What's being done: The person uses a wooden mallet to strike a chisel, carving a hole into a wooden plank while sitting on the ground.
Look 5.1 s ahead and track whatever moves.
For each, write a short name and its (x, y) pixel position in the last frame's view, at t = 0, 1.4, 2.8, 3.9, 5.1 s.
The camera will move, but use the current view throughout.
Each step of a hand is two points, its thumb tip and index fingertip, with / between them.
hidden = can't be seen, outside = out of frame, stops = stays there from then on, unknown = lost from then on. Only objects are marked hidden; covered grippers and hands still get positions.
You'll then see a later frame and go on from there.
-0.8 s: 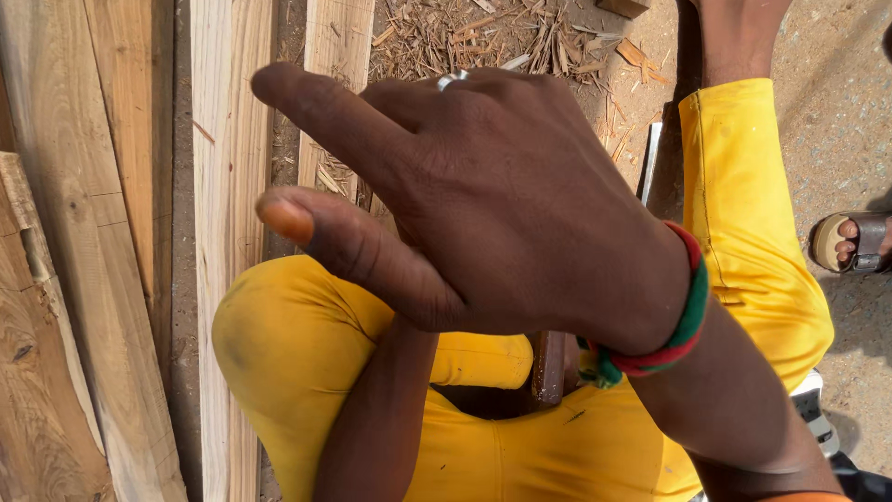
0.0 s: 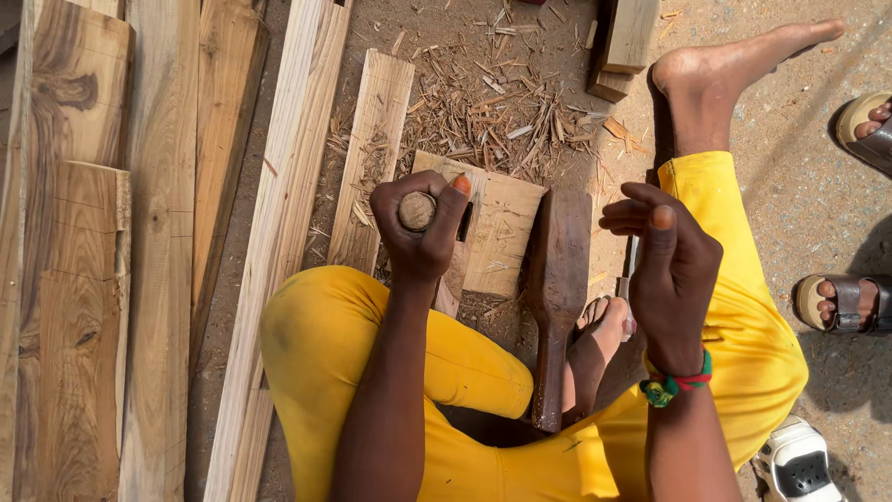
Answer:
wide-blade chisel with light wooden handle: (418, 212) hidden hidden (622, 153) (594, 169)
long narrow chisel with dark handle: (629, 272) (629, 272) (629, 272) hidden (649, 305)
left hand: (459, 186)/(449, 207) (498, 190)/(485, 191) (465, 172)/(476, 140) (618, 289)/(612, 272) (670, 332)/(707, 349)
right hand: (660, 206)/(623, 190) (379, 191)/(388, 142) (413, 177)/(412, 112) (603, 175)/(612, 166) (663, 261)/(652, 252)

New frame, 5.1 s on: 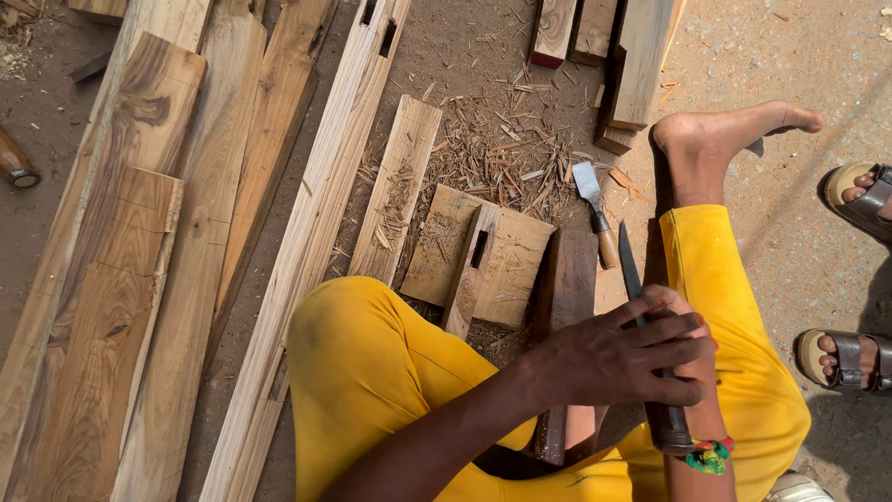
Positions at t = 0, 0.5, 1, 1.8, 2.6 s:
long narrow chisel with dark handle: (647, 342) (453, 182) (420, 161) (414, 177) (412, 178)
left hand: (667, 367)/(703, 382) (510, 161)/(486, 179) (445, 112)/(440, 140) (429, 128)/(423, 164) (432, 132)/(425, 168)
right hand: (661, 305)/(649, 296) (535, 364)/(580, 326) (547, 353)/(601, 314) (542, 349)/(603, 314) (541, 347)/(602, 311)

